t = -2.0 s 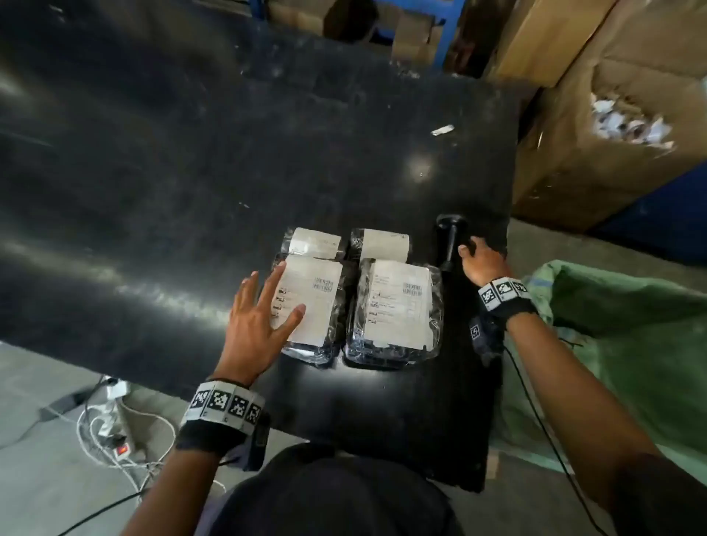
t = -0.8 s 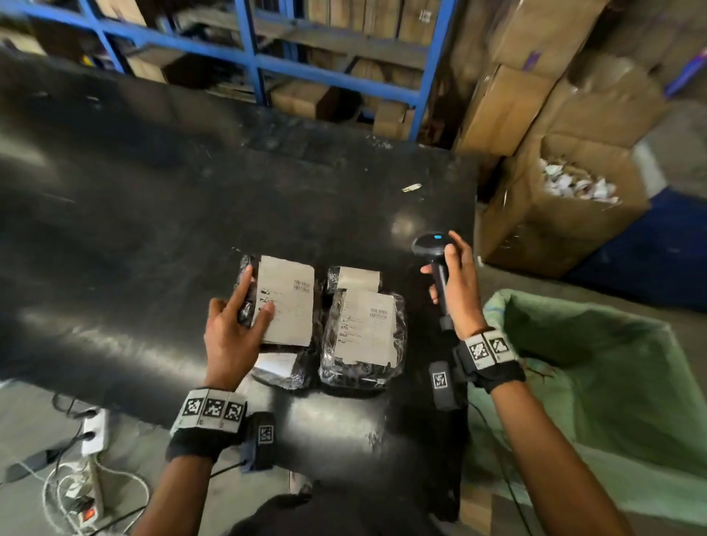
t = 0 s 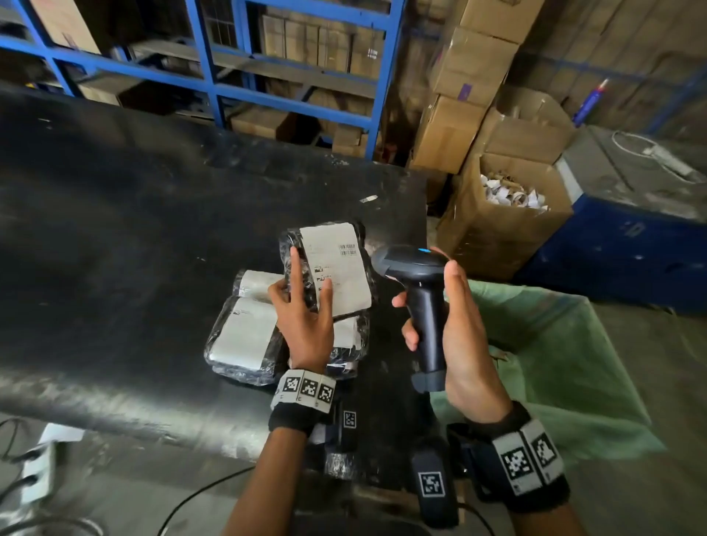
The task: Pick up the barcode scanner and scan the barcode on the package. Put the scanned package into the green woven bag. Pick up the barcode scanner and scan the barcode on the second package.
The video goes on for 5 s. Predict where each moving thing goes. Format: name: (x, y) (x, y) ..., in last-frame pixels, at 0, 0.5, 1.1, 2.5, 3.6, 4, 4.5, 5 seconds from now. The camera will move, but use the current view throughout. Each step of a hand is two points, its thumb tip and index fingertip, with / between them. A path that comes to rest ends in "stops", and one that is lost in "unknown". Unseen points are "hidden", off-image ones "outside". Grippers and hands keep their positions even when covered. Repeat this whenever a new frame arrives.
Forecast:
black handheld barcode scanner: (422, 301) (404, 347) (375, 385) (381, 377) (381, 377) (379, 379) (376, 382) (378, 386)
flat black-wrapped package with white label: (329, 270) (317, 286) (306, 283) (521, 348) (453, 356) (462, 361) stops
flat black-wrapped package with white label: (346, 335) (346, 335) (346, 335) (346, 335) (346, 335) (346, 335) (332, 320) (336, 320)
left hand: (328, 281)/(291, 251) (315, 293)/(281, 265) (297, 292)/(267, 265) (488, 326)/(465, 304) (471, 340)/(460, 312) (435, 302)/(421, 286) (325, 320)/(304, 291) (335, 328)/(308, 294)
right hand: (451, 267)/(418, 258) (409, 314)/(408, 310) (382, 364)/(395, 365) (533, 341)/(532, 327) (460, 362)/(466, 348) (473, 292)/(469, 287) (382, 361)/(395, 353) (384, 361)/(392, 354)

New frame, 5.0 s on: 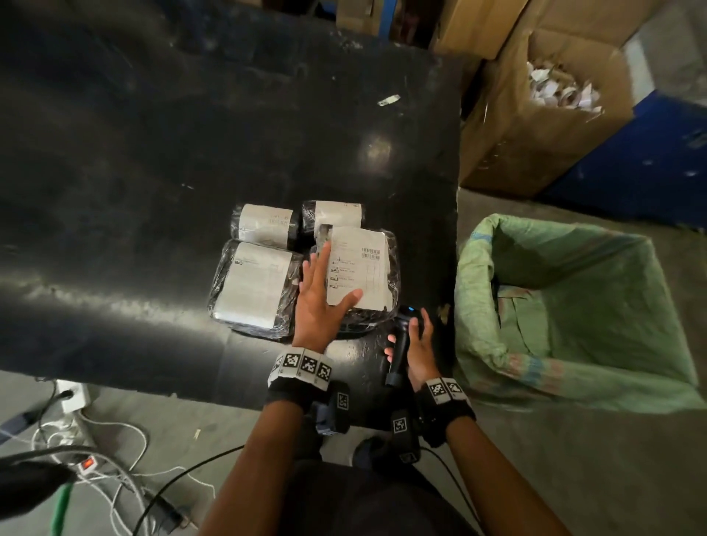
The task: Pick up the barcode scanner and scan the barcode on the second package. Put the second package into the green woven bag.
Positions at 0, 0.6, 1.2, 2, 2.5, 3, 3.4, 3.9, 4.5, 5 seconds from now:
black handheld barcode scanner: (402, 337) (420, 338) (509, 283) (457, 303) (405, 330) stops
flat black-wrapped package with white label: (357, 271) (362, 267) (387, 238) (368, 242) (343, 249) (400, 238) (498, 244) (559, 292) (525, 300) (524, 309)
left hand: (360, 288)/(325, 244) (348, 268)/(330, 243) (377, 249)/(356, 217) (355, 251)/(333, 219) (321, 256)/(300, 226) (375, 239)/(363, 207) (478, 244)/(467, 209) (511, 276)/(493, 246) (494, 285)/(490, 249) (497, 289)/(491, 251)
right hand: (411, 317)/(420, 306) (433, 312)/(427, 309) (563, 250)/(531, 226) (476, 270)/(467, 259) (416, 305)/(425, 300) (446, 269)/(459, 238) (526, 261)/(542, 231) (583, 283)/(583, 264) (545, 304)/(548, 289) (540, 307)/(546, 291)

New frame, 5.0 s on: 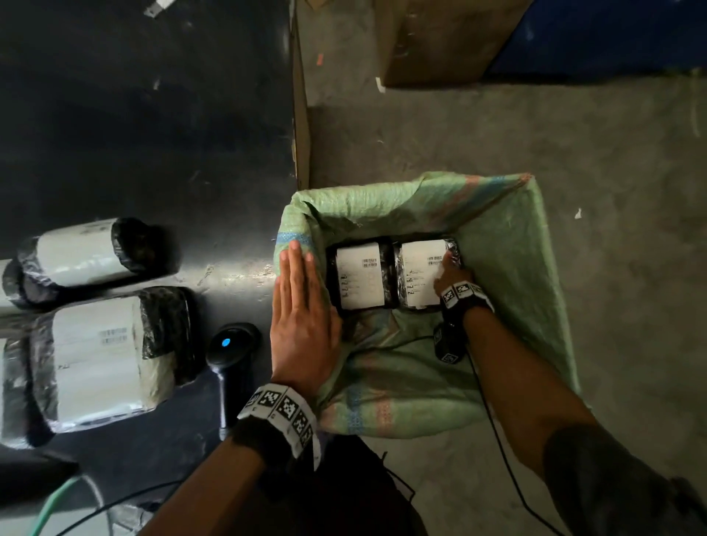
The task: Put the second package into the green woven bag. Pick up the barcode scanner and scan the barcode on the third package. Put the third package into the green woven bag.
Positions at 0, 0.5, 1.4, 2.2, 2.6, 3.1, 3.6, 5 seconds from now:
black handheld barcode scanner: (231, 368) (232, 369) (233, 371) (177, 386) outside outside (45, 483) (225, 380)
flat black-wrapped package with white label: (425, 273) (440, 266) stops
flat black-wrapped package with white label: (13, 389) (13, 389) outside outside outside outside outside (246, 389)
left hand: (327, 306)/(303, 259) (242, 314)/(238, 278) outside outside outside outside outside (228, 381)/(195, 312)
right hand: (439, 272)/(449, 246) (286, 303)/(289, 283) (202, 367)/(214, 339) (131, 390)/(138, 355) outside outside outside (308, 376)/(336, 315)

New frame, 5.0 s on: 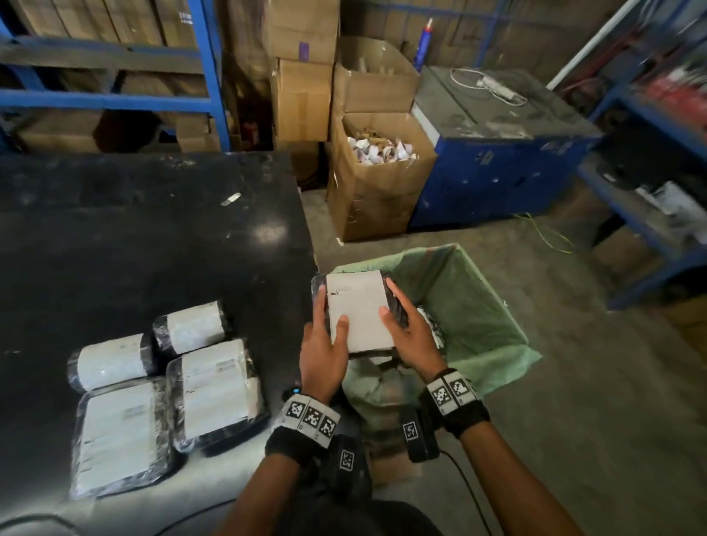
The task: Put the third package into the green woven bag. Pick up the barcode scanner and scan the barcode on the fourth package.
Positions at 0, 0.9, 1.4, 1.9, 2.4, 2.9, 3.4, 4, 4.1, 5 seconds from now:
black handheld barcode scanner: (293, 395) (293, 395) (293, 395) (293, 395) (298, 411) (302, 408) (307, 405) (306, 352) (301, 350) (311, 392)
flat black-wrapped package with white label: (357, 312) (367, 327) (374, 331) stops
flat black-wrapped package with white label: (217, 391) (217, 391) (217, 391) (217, 391) (218, 385) (221, 382) (224, 377) (227, 365) (225, 360) (201, 372)
left hand: (344, 316)/(323, 288) (366, 330)/(349, 301) (364, 332)/(344, 302) (237, 346)/(216, 325) (220, 418)/(170, 378) (226, 412)/(177, 374) (227, 387)/(184, 369) (221, 380)/(175, 358) (223, 376)/(176, 354) (198, 387)/(147, 365)
right hand: (381, 309)/(386, 282) (380, 324)/(381, 308) (377, 310)/(379, 306) (296, 354)/(297, 338) (280, 407)/(294, 380) (278, 394)/(294, 377) (285, 389)/(301, 375) (301, 313)/(288, 307) (298, 310)/(283, 303) (290, 363)/(300, 361)

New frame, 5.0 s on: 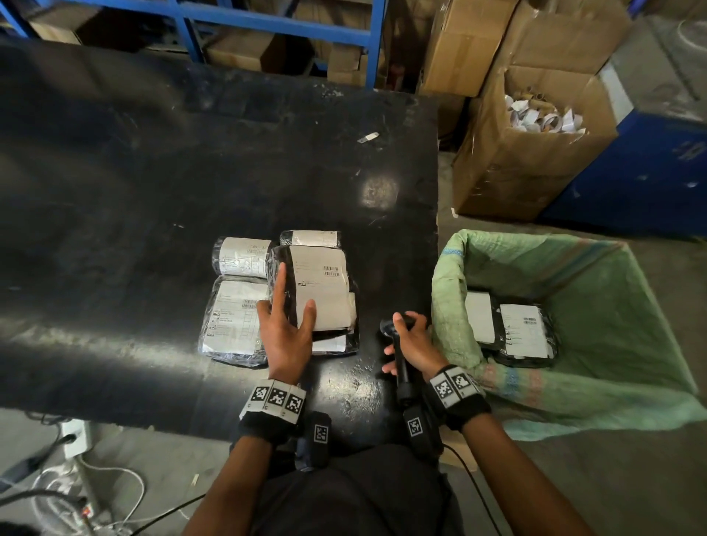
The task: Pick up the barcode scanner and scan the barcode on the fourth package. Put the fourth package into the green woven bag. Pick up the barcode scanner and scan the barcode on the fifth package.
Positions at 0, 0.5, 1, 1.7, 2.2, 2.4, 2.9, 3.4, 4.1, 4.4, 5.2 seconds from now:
black handheld barcode scanner: (400, 348) (381, 342) (381, 342) (381, 342) (381, 342) (381, 342) (381, 342) (381, 342) (391, 336) (393, 337) (355, 274)
flat black-wrapped package with white label: (315, 290) (337, 284) (426, 268) (552, 309) (533, 312) (526, 320) (535, 322) stops
flat black-wrapped package with white label: (235, 319) (235, 319) (235, 319) (235, 319) (235, 319) (235, 319) (235, 319) (235, 319) (247, 317) (245, 319) (246, 268)
left hand: (310, 302)/(277, 267) (328, 295)/(296, 257) (418, 273)/(392, 234) (480, 304)/(463, 273) (470, 311)/(462, 274) (467, 312)/(461, 274) (477, 307)/(467, 271) (323, 300)/(311, 275) (243, 337)/(216, 299) (245, 339)/(216, 299) (243, 283)/(201, 255)
right hand: (393, 312)/(401, 314) (400, 296)/(410, 274) (452, 278)/(459, 250) (570, 297)/(565, 281) (551, 316)/(548, 298) (542, 330)/(544, 310) (540, 294)/(550, 288) (387, 311)/(401, 291) (378, 318)/(399, 302) (380, 313)/(399, 301) (362, 242)/(348, 224)

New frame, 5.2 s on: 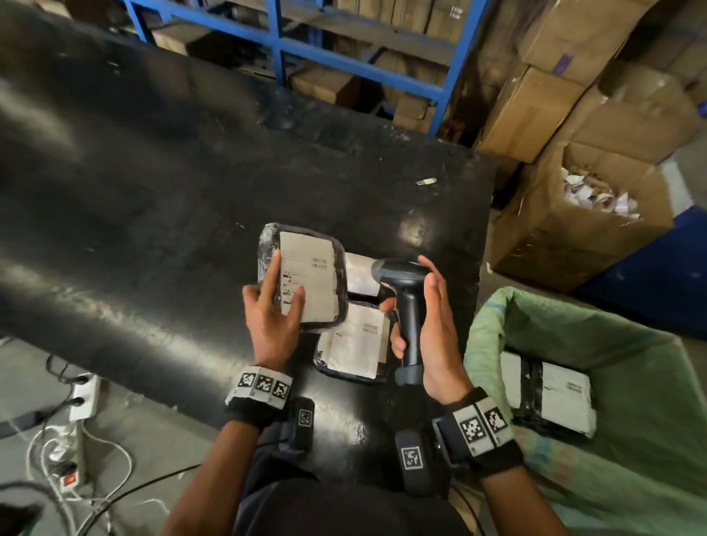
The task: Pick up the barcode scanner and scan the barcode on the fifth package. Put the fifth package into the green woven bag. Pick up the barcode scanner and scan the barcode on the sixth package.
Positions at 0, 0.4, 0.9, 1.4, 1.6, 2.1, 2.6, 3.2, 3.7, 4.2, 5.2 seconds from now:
black handheld barcode scanner: (407, 304) (415, 293) (428, 347) (408, 370) (406, 373) (406, 373) (406, 373) (406, 373) (406, 373) (410, 370) (431, 358)
flat black-wrapped package with white label: (305, 276) (338, 264) (336, 283) (343, 298) (362, 293) (458, 304) (567, 372) (500, 365) (516, 367) stops
flat black-wrapped package with white label: (353, 341) (353, 341) (353, 341) (353, 341) (353, 341) (353, 341) (353, 341) (353, 341) (353, 341) (356, 339) (372, 331)
left hand: (301, 289)/(271, 256) (335, 277)/(309, 243) (333, 295)/(304, 261) (334, 308)/(315, 273) (353, 301)/(334, 265) (448, 307)/(439, 269) (536, 348)/(511, 316) (509, 363)/(501, 323) (447, 317)/(443, 291) (365, 360)/(341, 313) (369, 335)/(365, 303)
right hand: (428, 276)/(415, 257) (442, 261)/(426, 238) (434, 316)/(437, 307) (422, 346)/(431, 343) (435, 335)/(448, 323) (481, 320)/(500, 295) (594, 370)/(604, 351) (520, 372)/(526, 353) (529, 310)/(531, 300) (411, 350)/(442, 337) (448, 330)/(448, 324)

